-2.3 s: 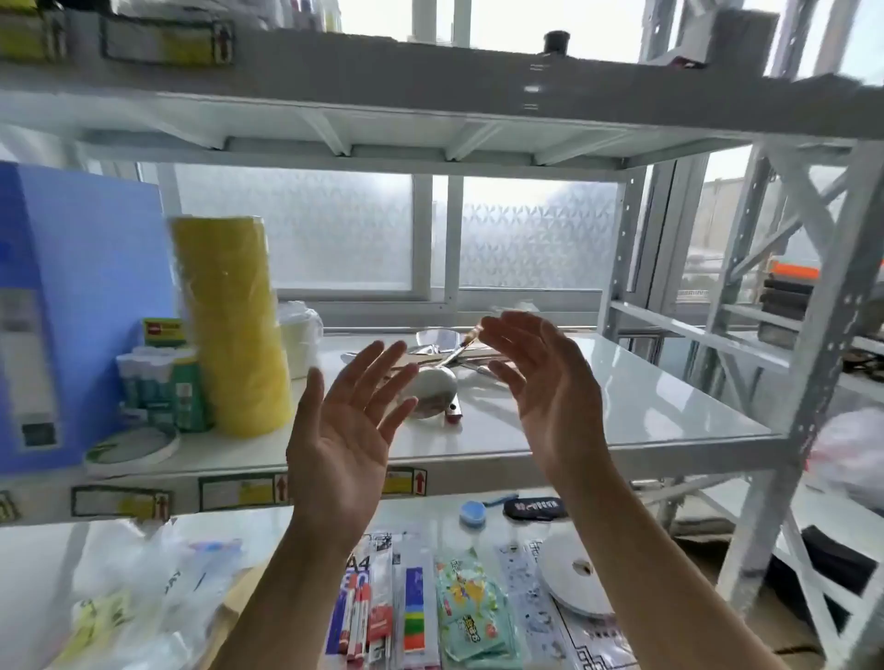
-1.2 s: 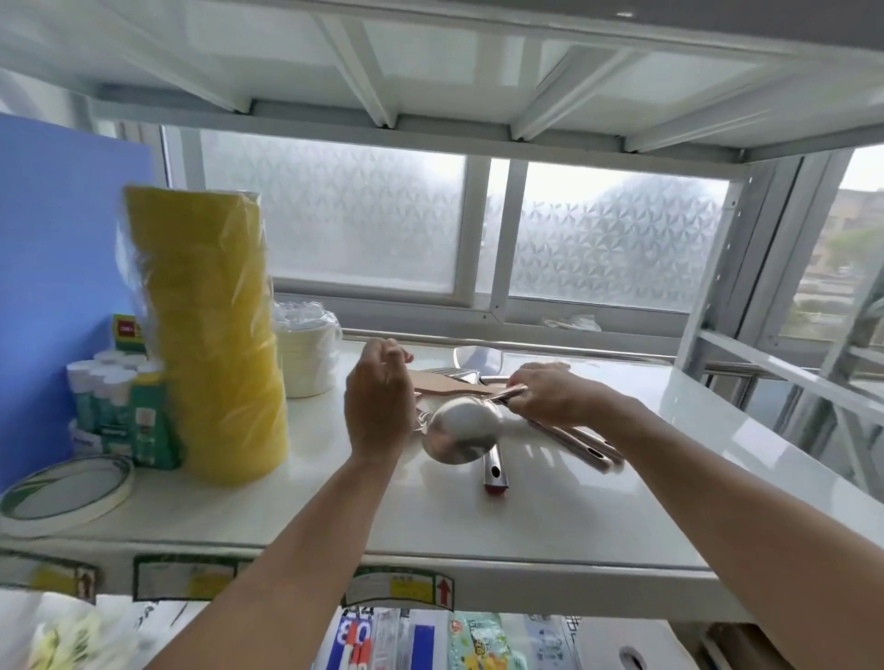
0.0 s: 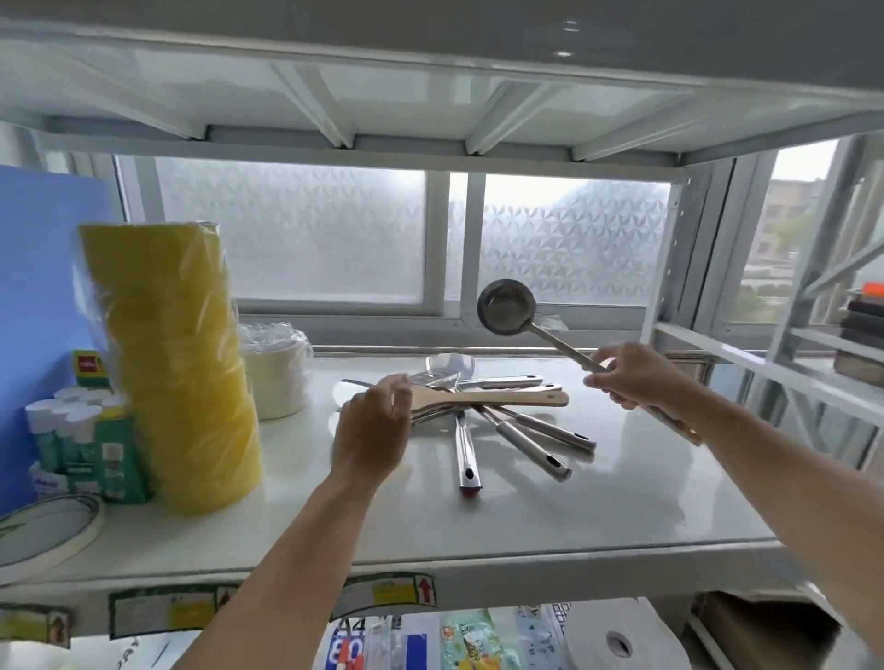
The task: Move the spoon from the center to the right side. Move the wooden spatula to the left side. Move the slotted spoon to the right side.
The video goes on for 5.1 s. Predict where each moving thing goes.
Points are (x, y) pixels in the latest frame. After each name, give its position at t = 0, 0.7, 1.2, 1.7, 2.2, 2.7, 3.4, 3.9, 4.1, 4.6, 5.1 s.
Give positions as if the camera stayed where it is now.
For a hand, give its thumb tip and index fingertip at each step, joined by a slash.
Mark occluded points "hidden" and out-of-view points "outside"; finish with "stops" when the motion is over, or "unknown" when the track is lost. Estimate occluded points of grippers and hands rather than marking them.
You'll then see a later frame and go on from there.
steel ladle with orange handle end: (580, 359) (702, 399) (694, 409) stops
wooden spatula: (477, 398) (477, 398) (477, 398) (454, 397) (468, 379) (508, 375) (414, 379) (314, 443) (311, 441) (323, 452) (332, 460)
slotted steel turner: (504, 428) (504, 428) (504, 428) (504, 428) (504, 428) (504, 428) (504, 428) (504, 428) (504, 428) (479, 434) (562, 432)
slotted steel turner with darker handle: (532, 424) (532, 424) (532, 424) (532, 424) (532, 424) (532, 424) (532, 424) (532, 424) (499, 420) hidden hidden
solid steel spatula: (435, 412) (435, 412) (435, 412) (435, 412) (435, 412) (435, 412) (435, 412) (435, 412) (435, 412) (454, 407) (539, 405)
solid steel spatula: (463, 385) (463, 385) (463, 385) (463, 385) (463, 385) (463, 385) (463, 385) (463, 385) (463, 385) (439, 385) (525, 388)
solid steel spatula: (461, 428) (461, 428) (461, 428) (461, 428) (461, 428) (461, 428) (461, 428) (461, 428) (461, 428) (489, 434) (570, 429)
left hand: (401, 376)/(409, 382) (457, 417)/(466, 419) (442, 429)/(462, 407) (425, 437)/(453, 405) (429, 435)/(452, 411) (429, 438)/(450, 413) (412, 358)/(418, 366) (331, 402)/(335, 387) (334, 405)/(340, 389) (337, 413)/(345, 401) (349, 427)/(343, 416)
right hand: (587, 382)/(592, 378) (725, 418)/(718, 416) (621, 384)/(616, 371) (484, 398)/(475, 399) (500, 394)/(484, 375) (532, 406)/(511, 382) (426, 383)/(408, 376) (497, 392)/(492, 386) (459, 373)/(469, 382) (455, 419)/(453, 372) (535, 414)/(535, 375)

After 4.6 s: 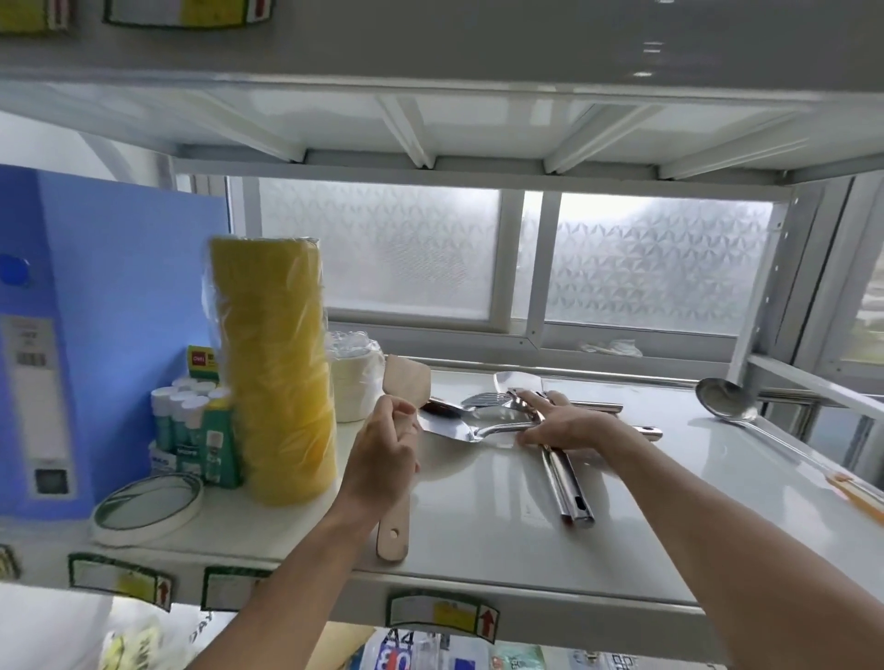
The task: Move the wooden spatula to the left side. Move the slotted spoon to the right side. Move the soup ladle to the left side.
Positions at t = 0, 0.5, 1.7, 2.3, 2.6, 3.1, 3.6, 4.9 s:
wooden spatula: (399, 460) (404, 468) (460, 471) (465, 464) (465, 464) (465, 464) (465, 464) (374, 461)
slotted steel turner: (552, 459) (642, 466) (723, 463) (826, 421) (797, 461) (808, 461) (796, 486) (796, 486)
solid steel spatula: (522, 428) (615, 434) (749, 448) (749, 448) (749, 448) (749, 448) (659, 438) (536, 454)
solid steel spatula: (511, 405) (603, 416) (630, 416) stops
solid steel spatula: (564, 460) (653, 465) (718, 456) stops
left hand: (407, 423)/(416, 411) (417, 437)/(411, 426) (458, 447)/(450, 429) (559, 446)/(575, 432) (660, 505)/(663, 485) (620, 480)/(634, 481) (615, 481)/(623, 487) (400, 466)/(392, 426)
right hand: (520, 440)/(519, 391) (606, 443)/(607, 402) (646, 487)/(660, 486) (816, 446)/(812, 443) (798, 483)/(817, 515) (835, 490)/(846, 510) (772, 445)/(723, 421) (562, 476)/(558, 485)

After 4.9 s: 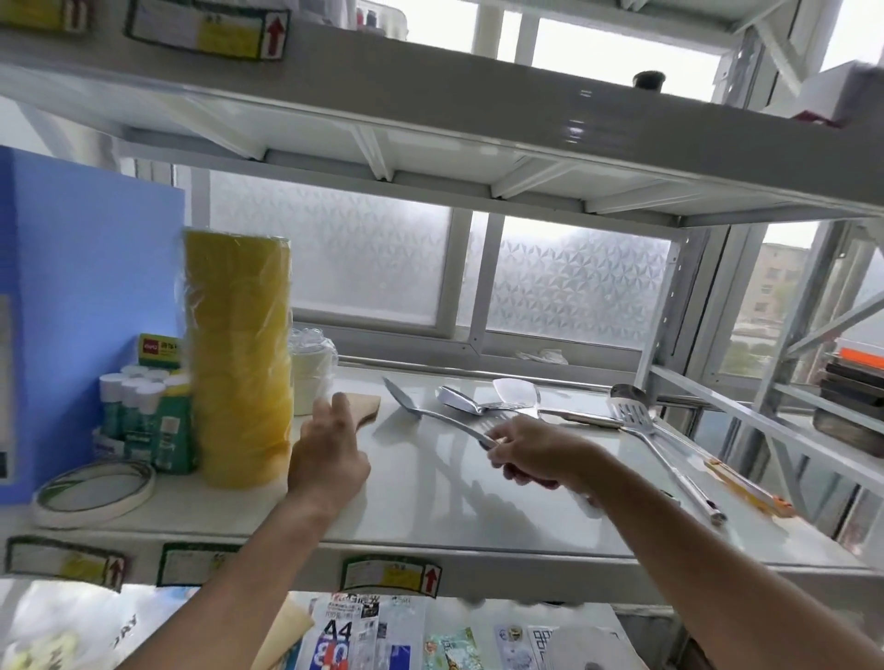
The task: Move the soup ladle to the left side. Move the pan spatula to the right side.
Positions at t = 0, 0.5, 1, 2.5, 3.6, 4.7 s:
wooden spatula: (343, 435) (349, 415) (355, 395) (443, 409) (427, 404) (408, 396)
slotted steel turner with darker handle: (611, 447) (611, 447) (611, 447) (649, 436) hidden (684, 450)
solid steel spatula: (477, 435) (418, 439) (354, 444) stops
solid steel spatula: (532, 410) (532, 410) (532, 410) (532, 410) (528, 399) (420, 416)
solid steel spatula: (528, 412) (528, 412) (528, 412) (528, 412) (528, 412) (541, 431)
left hand: (353, 453)/(347, 417) (334, 430)/(351, 382) (331, 436)/(342, 435) (415, 432)/(438, 412) (411, 429)/(431, 412) (402, 403)/(417, 410)
right hand: (497, 459)/(493, 466) (415, 470)/(418, 470) (416, 456)/(407, 443) (650, 448)/(645, 429) (543, 413)/(557, 418) (529, 437)/(531, 418)

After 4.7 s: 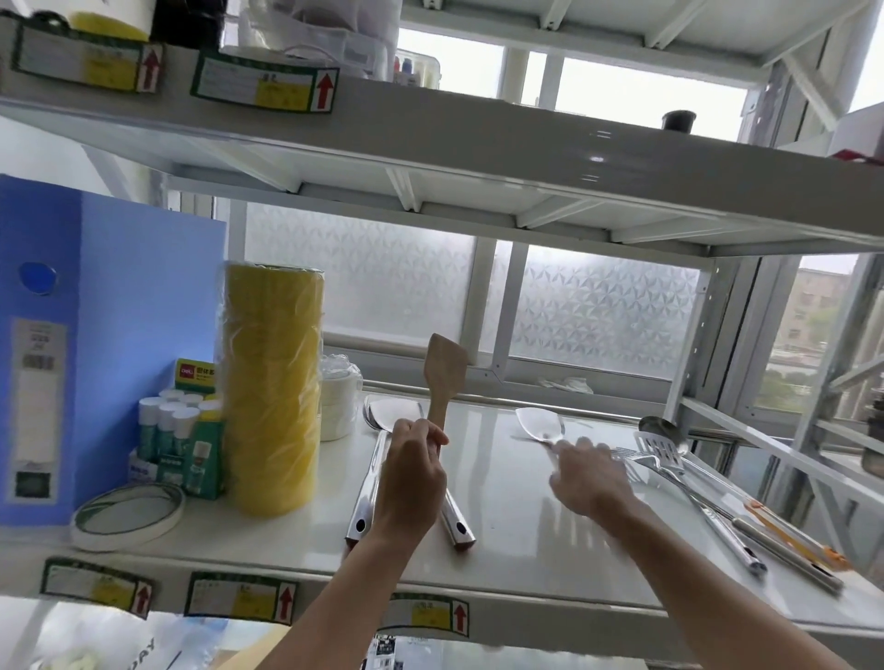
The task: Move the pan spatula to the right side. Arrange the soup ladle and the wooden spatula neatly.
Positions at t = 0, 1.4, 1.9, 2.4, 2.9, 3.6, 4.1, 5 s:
wooden spatula: (435, 428) (463, 429) (480, 453) (453, 451) (440, 455) stops
slotted steel turner: (698, 501) (698, 501) (698, 501) (698, 501) (698, 501) (678, 494) (596, 480) (593, 478)
slotted steel turner with darker handle: (718, 508) (718, 508) (718, 508) (718, 508) (718, 508) (718, 508) (718, 508) (618, 465)
solid steel spatula: (372, 474) (372, 474) (373, 459) (379, 461) (389, 451) stops
solid steel spatula: (439, 490) (439, 490) (439, 490) (416, 458) (422, 455) stops
solid steel spatula: (569, 467) (430, 470) (430, 470) (414, 467) (429, 460) stops
left hand: (427, 434)/(442, 441) (450, 446)/(472, 408) (401, 468)/(401, 447) (432, 501)/(432, 466) (429, 498)/(432, 472) (432, 488)/(431, 469) (433, 481)/(433, 464) (433, 480)/(433, 464)
right hand: (555, 471)/(557, 452) (448, 438)/(441, 434) (475, 470)/(470, 449) (444, 467)/(444, 458) (491, 458)/(489, 442) (681, 512)/(683, 513) (598, 491)/(597, 486) (611, 485)/(610, 490)

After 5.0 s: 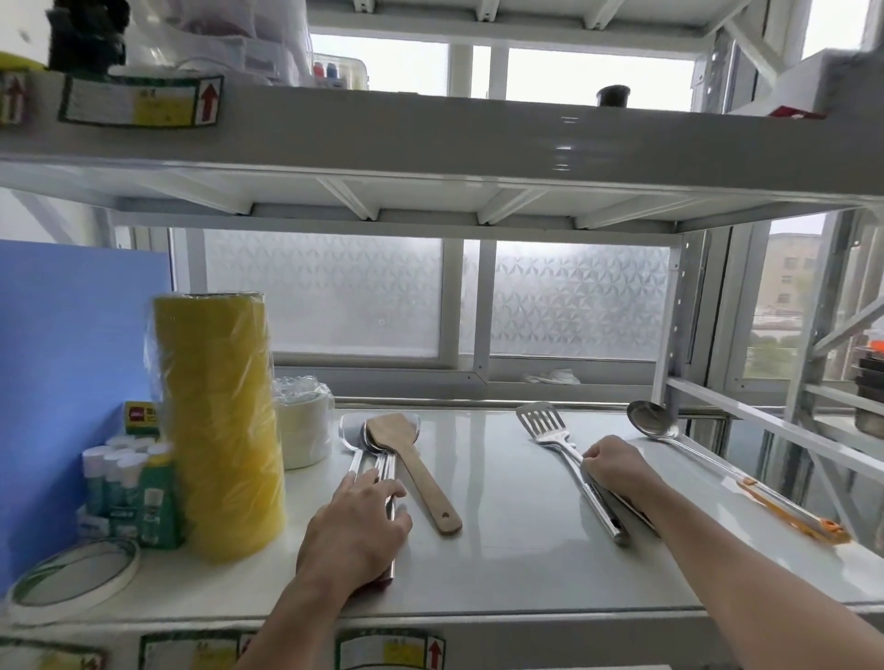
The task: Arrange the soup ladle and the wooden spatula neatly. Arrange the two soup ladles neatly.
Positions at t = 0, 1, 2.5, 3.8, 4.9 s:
wooden spatula: (414, 470) (414, 470) (409, 463) (425, 465) (430, 461)
slotted steel turner: (580, 474) (597, 466) (605, 470) stops
slotted steel turner with darker handle: (587, 464) (610, 467) stops
solid steel spatula: (380, 470) (380, 470) (383, 478) (403, 476) (409, 460)
solid steel spatula: (391, 474) (391, 474) (370, 481) (392, 482) (394, 467)
left hand: (406, 498)/(408, 481) (406, 499)/(407, 482) (361, 491)/(376, 474) (351, 485)/(362, 465) (409, 507)/(421, 483)
right hand: (598, 479)/(598, 485) (612, 484)/(592, 462) (364, 505)/(363, 480) (382, 498)/(398, 469) (415, 494)/(408, 496)

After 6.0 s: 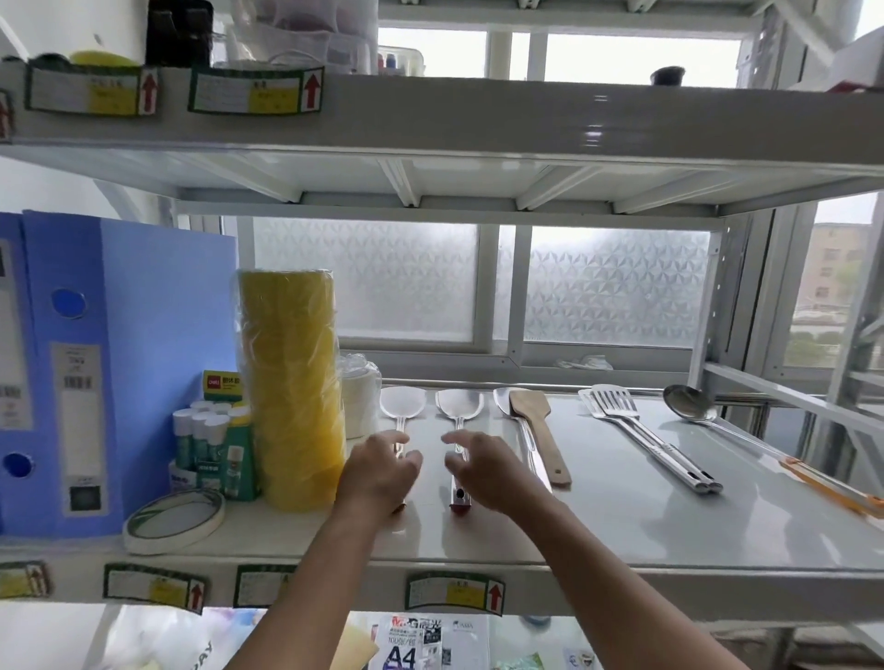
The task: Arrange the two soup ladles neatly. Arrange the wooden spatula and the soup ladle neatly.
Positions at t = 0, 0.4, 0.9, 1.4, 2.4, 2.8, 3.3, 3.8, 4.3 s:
right hand: (450, 458)/(446, 441) (454, 471)/(456, 455) (463, 470)/(460, 456) (463, 469)/(458, 448) (460, 467)/(457, 456) (462, 444)/(464, 422) (526, 476)/(528, 452) (522, 469)/(524, 439) (516, 466)/(515, 437)

